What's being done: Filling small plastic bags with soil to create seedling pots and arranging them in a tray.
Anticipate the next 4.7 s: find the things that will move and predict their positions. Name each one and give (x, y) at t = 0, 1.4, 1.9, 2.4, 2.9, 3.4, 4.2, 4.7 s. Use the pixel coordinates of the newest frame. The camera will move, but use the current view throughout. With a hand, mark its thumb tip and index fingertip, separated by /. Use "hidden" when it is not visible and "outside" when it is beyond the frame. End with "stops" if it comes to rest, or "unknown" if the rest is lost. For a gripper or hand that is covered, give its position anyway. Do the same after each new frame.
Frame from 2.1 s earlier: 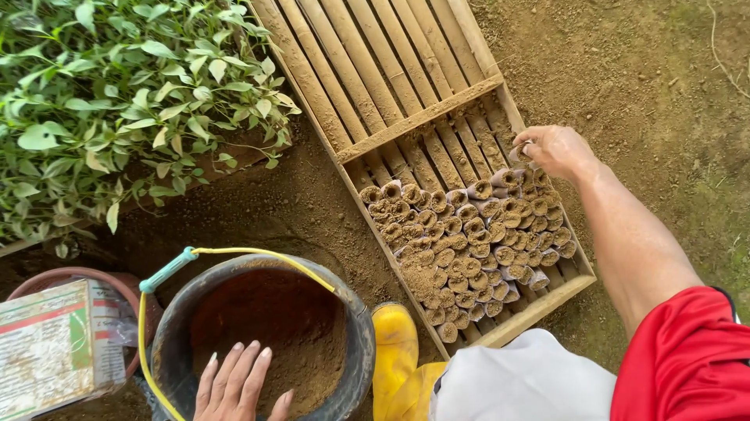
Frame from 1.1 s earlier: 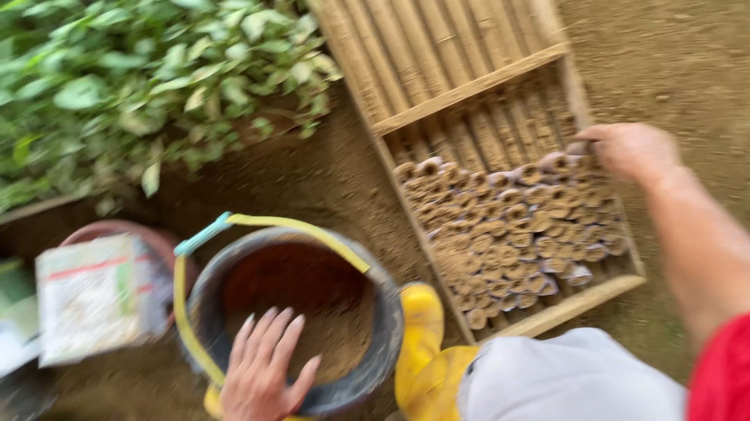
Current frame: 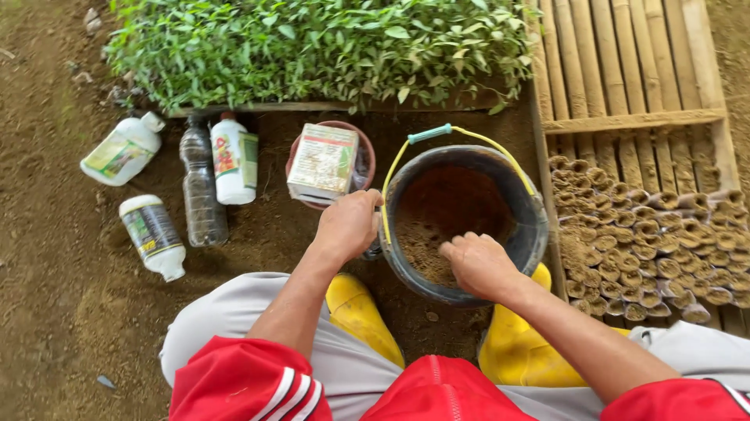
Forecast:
small clear plastic seedling bag: hidden (428, 195) (448, 189) (451, 201) (448, 198) (450, 192) (456, 194) (460, 192)
left hand: (375, 218)/(382, 206) (423, 204)/(422, 210) (441, 192)/(441, 191) (442, 203)/(440, 202) (441, 201)/(438, 203) (442, 199)/(444, 199) (447, 202)/(456, 183) (451, 208)/(454, 187)
right hand: (459, 264)/(449, 252) (461, 200)/(442, 207) (455, 205)/(452, 205) (455, 207)/(457, 210) (452, 205)/(452, 201) (463, 197)/(456, 200) (464, 198)/(457, 205) (472, 194)/(462, 205)

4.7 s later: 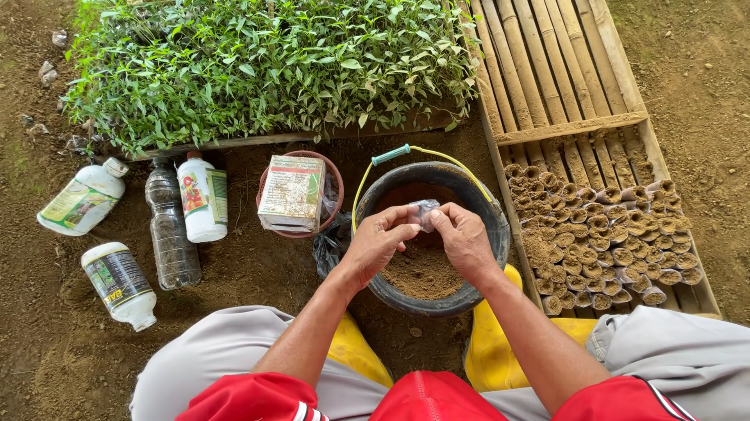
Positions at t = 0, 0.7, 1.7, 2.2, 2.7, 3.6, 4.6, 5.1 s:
small clear plastic seedling bag: (424, 214) (410, 213) (418, 238) (415, 239) (421, 235) (414, 233) (408, 235) (408, 237)
left hand: (417, 229)/(418, 209) (411, 242)/(414, 219) (417, 274)/(415, 254) (418, 274)/(418, 254) (415, 268)/(415, 251) (429, 254)/(424, 231) stops
right hand: (436, 214)/(427, 225) (436, 244)/(446, 230) (449, 177)/(437, 198) (440, 188)/(431, 219) (426, 255)/(413, 221) (403, 248)/(401, 230) (445, 225)/(414, 228) (430, 237)/(419, 238)

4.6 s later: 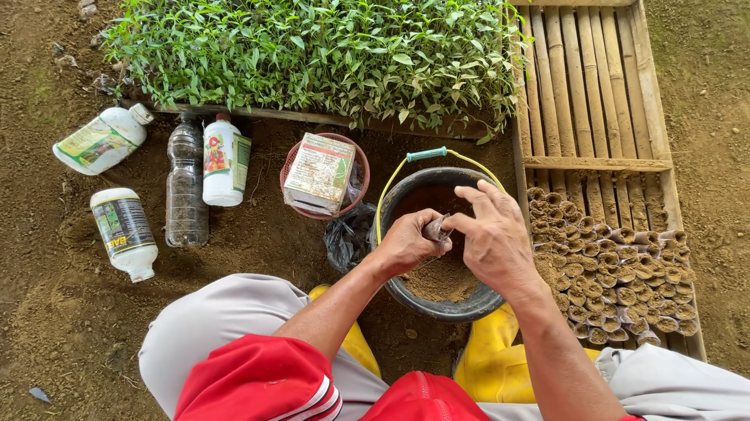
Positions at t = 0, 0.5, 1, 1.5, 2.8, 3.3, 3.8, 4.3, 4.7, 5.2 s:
small clear plastic seedling bag: (437, 230) (437, 232) (436, 223) (432, 228) (441, 237) (437, 229) (440, 228) (456, 230) (565, 156) (662, 194)
left hand: (447, 249)/(448, 229) (449, 254)/(452, 230) (448, 245)/(448, 219) (444, 246)/(444, 222) (458, 259)/(454, 237) (446, 250)/(448, 226) (446, 252)/(452, 205) (442, 252)/(452, 185) (447, 258)/(451, 218) (449, 249)/(453, 215)
right hand: (478, 226)/(447, 224) (462, 235)/(451, 234) (475, 213)/(460, 202) (413, 277)/(417, 273) (473, 193)/(456, 220) (473, 224)/(445, 230) (455, 232)/(448, 215) (453, 237)/(441, 224) (561, 164)/(551, 151) (663, 196)/(660, 191)

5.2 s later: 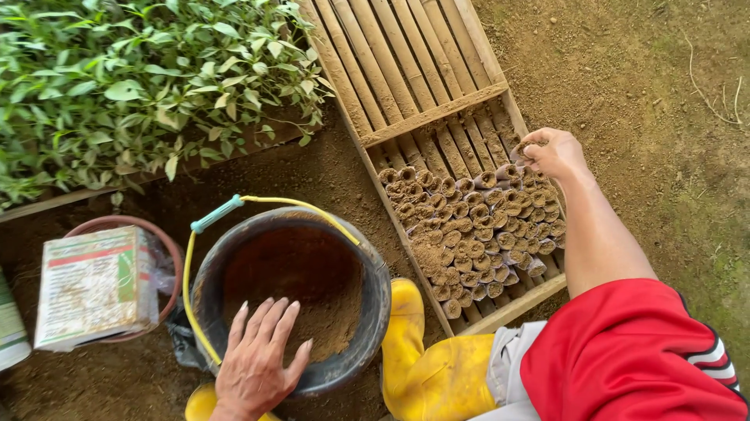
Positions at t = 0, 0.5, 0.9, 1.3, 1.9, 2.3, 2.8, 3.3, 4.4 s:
small clear plastic seedling bag: (524, 153) (506, 150) (511, 152) (508, 156) (528, 178) stops
left hand: (305, 344)/(292, 300) (308, 348)/(294, 306) (308, 346)/(294, 304) (310, 345)/(295, 304) (307, 346)/(297, 325) (278, 353)/(270, 354) (200, 333)/(210, 330) (214, 352)/(213, 338) (195, 339)/(207, 334)
right hand: (526, 153)/(522, 145) (514, 150)/(505, 143) (516, 150)/(508, 145) (518, 151)/(509, 143) (361, 215)/(346, 219) (292, 305)/(294, 265) (312, 316)/(300, 307) (274, 278)/(289, 250) (301, 286)/(288, 275)

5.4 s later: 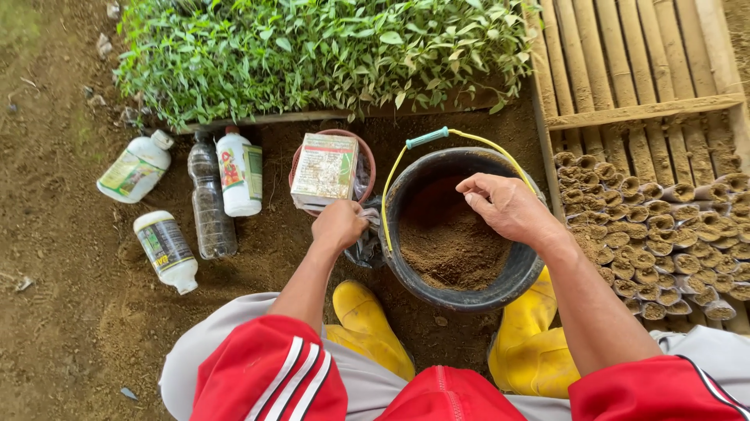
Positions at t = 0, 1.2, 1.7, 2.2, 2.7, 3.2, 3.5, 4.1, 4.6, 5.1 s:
small clear plastic seedling bag: (368, 216) (418, 234) (414, 221) (419, 210) (414, 213) (419, 213) stops
left hand: (362, 222)/(362, 220) (400, 247)/(401, 230) (418, 243)/(405, 210) (416, 218)/(421, 224) (404, 213)/(410, 218) (397, 203)/(400, 215) (405, 227)/(416, 213) (421, 226)/(425, 219) (420, 231)/(425, 210) (421, 239)/(426, 221)
right hand: (472, 200)/(463, 196) (438, 233)/(443, 230) (421, 221)/(423, 229) (431, 210)/(421, 203) (430, 220)/(423, 184) (421, 222)/(424, 217) (424, 219)/(429, 218) (420, 221)/(425, 221) (446, 216)/(445, 203) (442, 270)/(453, 249)

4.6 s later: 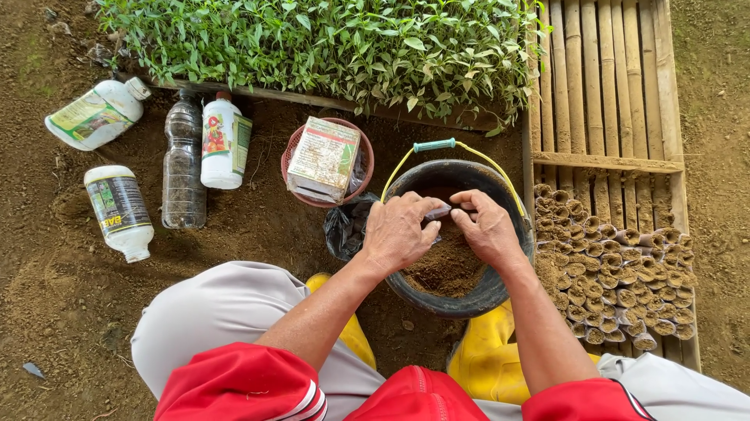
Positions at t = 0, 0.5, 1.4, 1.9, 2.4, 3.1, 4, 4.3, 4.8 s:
small clear plastic seedling bag: (437, 212) (432, 213) (442, 227) (438, 219) (442, 215) (435, 221) (454, 223) (434, 217) (445, 227)
left hand: (435, 224)/(440, 206) (429, 233)/(435, 217) (441, 254)/(438, 243) (435, 242)/(437, 231) (437, 233)/(430, 204) (445, 243)/(449, 219) (464, 245)/(467, 220) (442, 239)/(446, 217) (453, 247)/(456, 226)
right hand: (455, 215)/(454, 203) (436, 267)/(444, 251) (491, 178)/(468, 200) (453, 234)/(444, 201) (438, 232)/(434, 219) (476, 223)/(442, 213) (476, 243)/(478, 236) (422, 268)/(428, 253) (507, 171)/(497, 200)

